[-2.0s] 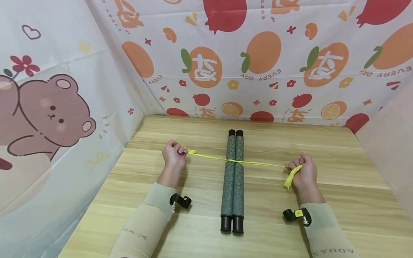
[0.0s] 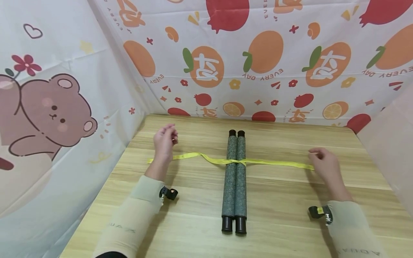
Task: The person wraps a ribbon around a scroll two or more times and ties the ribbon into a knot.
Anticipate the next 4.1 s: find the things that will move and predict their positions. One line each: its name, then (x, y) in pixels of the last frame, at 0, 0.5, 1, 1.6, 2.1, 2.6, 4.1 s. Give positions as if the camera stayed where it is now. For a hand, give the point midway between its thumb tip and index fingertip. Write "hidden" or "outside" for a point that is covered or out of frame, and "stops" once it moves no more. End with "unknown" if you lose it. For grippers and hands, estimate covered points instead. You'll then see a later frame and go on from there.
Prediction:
left hand: (163, 126) (207, 145) (214, 161) (209, 160) (212, 149) (212, 147) (218, 147)
right hand: (301, 152) (258, 153) (242, 161) (243, 166) (245, 168) (246, 168) (259, 142)

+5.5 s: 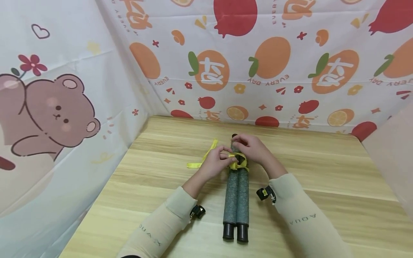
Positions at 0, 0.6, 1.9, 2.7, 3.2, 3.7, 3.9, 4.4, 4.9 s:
left hand: (224, 156) (224, 150) (194, 164) (206, 162) (233, 193) (224, 170) (223, 159) (230, 160) (228, 158)
right hand: (221, 143) (222, 157) (225, 156) (225, 155) (226, 156) (226, 157) (226, 157) (226, 157) (230, 162)

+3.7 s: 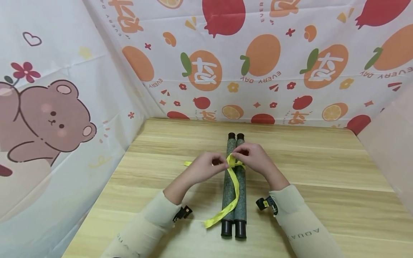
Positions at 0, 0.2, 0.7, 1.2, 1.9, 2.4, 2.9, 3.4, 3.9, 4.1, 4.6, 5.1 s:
left hand: (218, 168) (218, 157) (225, 158) stops
right hand: (221, 155) (221, 155) (221, 156) (225, 160) (223, 177) (226, 176) (232, 174) (234, 174) (224, 174) (226, 171) (229, 163) (226, 159)

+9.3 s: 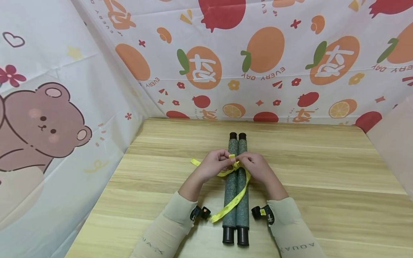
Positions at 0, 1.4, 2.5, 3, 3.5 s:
left hand: (223, 161) (214, 161) (204, 168) stops
right hand: (226, 159) (231, 160) (240, 167) (245, 166) (249, 167)

